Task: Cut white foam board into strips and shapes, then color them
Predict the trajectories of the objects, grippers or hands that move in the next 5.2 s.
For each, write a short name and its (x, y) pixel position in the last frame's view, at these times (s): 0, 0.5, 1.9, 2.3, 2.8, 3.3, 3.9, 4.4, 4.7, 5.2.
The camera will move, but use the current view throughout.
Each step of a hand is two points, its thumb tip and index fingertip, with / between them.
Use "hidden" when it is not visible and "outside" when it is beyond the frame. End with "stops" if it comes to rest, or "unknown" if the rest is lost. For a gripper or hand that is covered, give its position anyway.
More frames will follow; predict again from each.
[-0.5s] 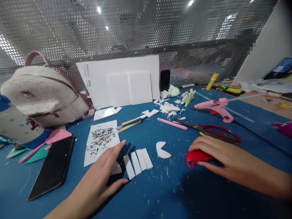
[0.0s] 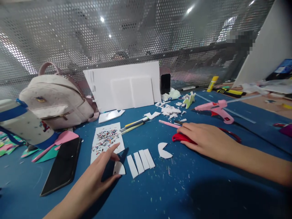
red utility knife: (189, 139) (201, 144) stops
yellow marker: (136, 122) (136, 122) (136, 122) (136, 122) (136, 122) (136, 122) (136, 122) (136, 124) (136, 119) (136, 113)
gray-blue pen: (132, 126) (132, 126) (132, 126) (132, 126) (132, 126) (132, 126) (133, 119) (127, 118) stops
white foam fish head with dot: (120, 168) (128, 168) (132, 164) (131, 163) (131, 165) stops
white foam strip: (132, 166) (136, 165) (141, 170) stops
white foam strip: (139, 162) (141, 161) (146, 167) stops
white foam strip: (144, 160) (144, 160) (150, 161) stops
white foam strip: (149, 158) (149, 158) (156, 160) (156, 161) (154, 158) stops
notched white foam fish tail: (163, 152) (162, 154) (159, 150) (159, 150) (152, 148) stops
left hand: (115, 169)/(118, 145) (126, 172)/(130, 144) (128, 166)/(132, 143) (124, 166)/(136, 145) (122, 162)/(130, 150) (122, 161)/(128, 154) stops
right hand: (180, 140)/(179, 135) (160, 161)/(156, 151) (160, 171)/(151, 152) (161, 171)/(151, 154) (156, 164)/(147, 149) (136, 124)/(134, 123) (137, 118)/(136, 115) (137, 124)/(137, 122) (136, 121)/(135, 118) (136, 119)/(136, 115)

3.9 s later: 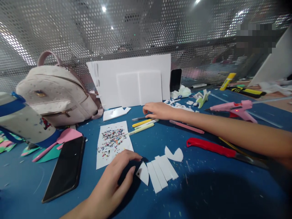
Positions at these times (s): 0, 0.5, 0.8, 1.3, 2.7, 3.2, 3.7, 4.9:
yellow marker: (143, 122) (144, 124) (144, 118) (144, 112) (144, 113) (143, 113) (142, 112) (172, 142)
left hand: (133, 167)/(142, 160) (132, 166)/(141, 161) (133, 167)/(142, 161) (133, 167)/(143, 163) (132, 167)/(144, 167) (132, 168)/(145, 168) (132, 168)/(144, 169) (133, 172)/(148, 171)
right hand: (146, 117)/(145, 114) (146, 124)/(145, 122) (145, 121)/(144, 117) (145, 118)/(144, 114) (138, 118)/(137, 115) unknown

